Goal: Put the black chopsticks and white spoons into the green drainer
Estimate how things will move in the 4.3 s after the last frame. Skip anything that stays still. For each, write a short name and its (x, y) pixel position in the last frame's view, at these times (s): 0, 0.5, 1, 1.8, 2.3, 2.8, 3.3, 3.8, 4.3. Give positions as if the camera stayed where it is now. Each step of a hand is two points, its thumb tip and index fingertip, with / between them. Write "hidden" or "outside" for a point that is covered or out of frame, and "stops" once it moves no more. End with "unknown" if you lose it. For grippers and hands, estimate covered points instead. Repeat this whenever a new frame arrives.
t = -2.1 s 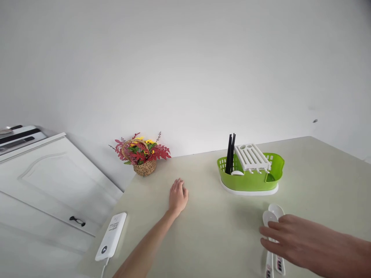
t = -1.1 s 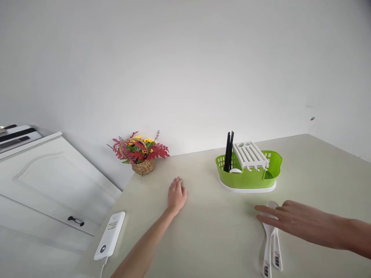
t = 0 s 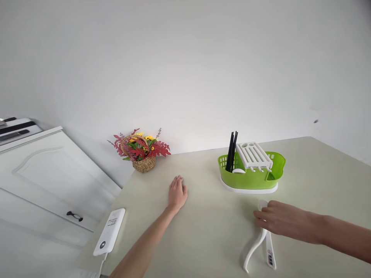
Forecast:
white plastic spoon: hidden (229, 203) (221, 175) (224, 168) (227, 168) stops
white plastic spoon: (269, 239) (269, 239) (269, 239) (269, 239) (269, 239) (269, 239) (267, 233) (241, 210) (239, 148)

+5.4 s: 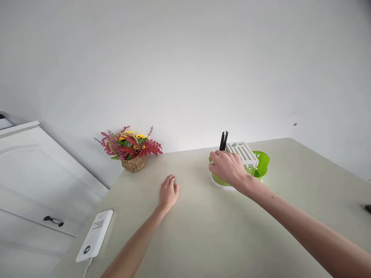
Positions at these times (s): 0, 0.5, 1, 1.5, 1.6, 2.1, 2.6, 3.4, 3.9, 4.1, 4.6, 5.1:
green drainer with white rack: (241, 168) (241, 168) (241, 168) (241, 168) (241, 168) (239, 168) (255, 161) (273, 154) stops
white plastic spoon: hidden hidden (218, 160) (209, 160) (235, 145) stops
right hand: (214, 162)/(214, 164) (211, 158)/(212, 159) (207, 154)/(212, 155) (207, 161)/(215, 164) (210, 153)/(216, 156) (231, 154)/(237, 146) unknown

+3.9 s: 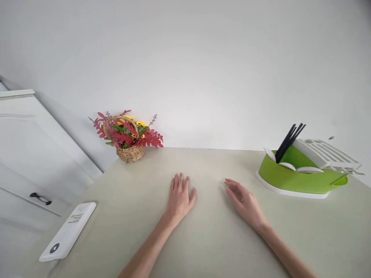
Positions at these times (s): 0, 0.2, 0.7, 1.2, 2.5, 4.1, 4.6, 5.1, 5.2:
green drainer with white rack: (301, 172) (301, 172) (301, 172) (301, 172) (301, 172) hidden hidden (251, 176) (244, 178)
left hand: (193, 190)/(190, 179) (201, 187)/(199, 176) (201, 187)/(201, 177) (201, 187)/(200, 176) (193, 180)/(197, 181) (194, 184)/(199, 185) stops
right hand: (227, 189)/(225, 187) (229, 188)/(226, 185) (231, 188)/(227, 185) (231, 187)/(227, 185) (325, 191)/(337, 193) unknown

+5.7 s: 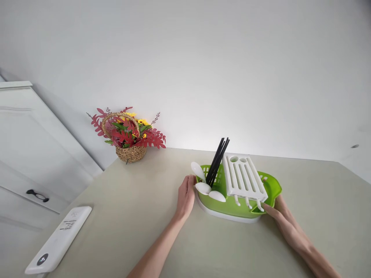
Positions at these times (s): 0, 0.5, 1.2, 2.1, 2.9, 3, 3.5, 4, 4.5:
green drainer with white rack: (237, 192) (237, 200) (243, 211) stops
bunch of black chopsticks: (217, 161) (217, 161) (217, 161) (215, 169) (185, 142) (173, 139) (149, 183) (125, 225) (129, 232)
left hand: (193, 177)/(198, 184) (195, 180)/(199, 189) (173, 210)/(181, 212) (230, 148)/(225, 158) (157, 117)/(164, 119) (141, 120)/(146, 118) unknown

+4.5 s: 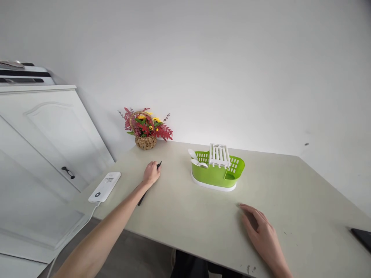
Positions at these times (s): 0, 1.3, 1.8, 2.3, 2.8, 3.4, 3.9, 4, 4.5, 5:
white plastic spoon: (196, 162) hidden hidden (202, 156) (205, 156) (206, 151) (190, 137) (180, 135) (164, 175) (163, 185)
white plastic spoon: (193, 155) hidden hidden hidden (204, 154) (205, 149) (190, 136) (180, 133) (166, 174) (165, 184)
white plastic spoon: (203, 164) (203, 164) (204, 162) (204, 160) (205, 158) (205, 153) (188, 141) (178, 139) (161, 176) (160, 185)
left hand: (161, 167)/(161, 167) (203, 159)/(203, 159) (205, 157)/(201, 162) (202, 158)/(202, 159) (204, 162)/(210, 153) (207, 154)/(209, 149) (190, 132)/(185, 133) (180, 131)/(177, 134) (169, 170)/(163, 169) (168, 182)/(165, 178)

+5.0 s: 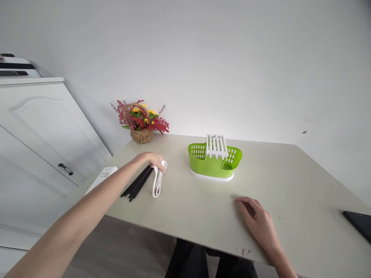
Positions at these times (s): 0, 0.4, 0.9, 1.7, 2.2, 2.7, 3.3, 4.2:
green drainer with white rack: (214, 160) (214, 160) (214, 160) (214, 160) (206, 155) (172, 145) (168, 146) (168, 146)
left hand: (164, 175)/(161, 171) (166, 174)/(163, 170) (177, 167)/(168, 168) (200, 127)/(198, 129) (211, 149)/(211, 136) (170, 140)/(172, 129) (181, 208)/(183, 215) (180, 208)/(183, 213)

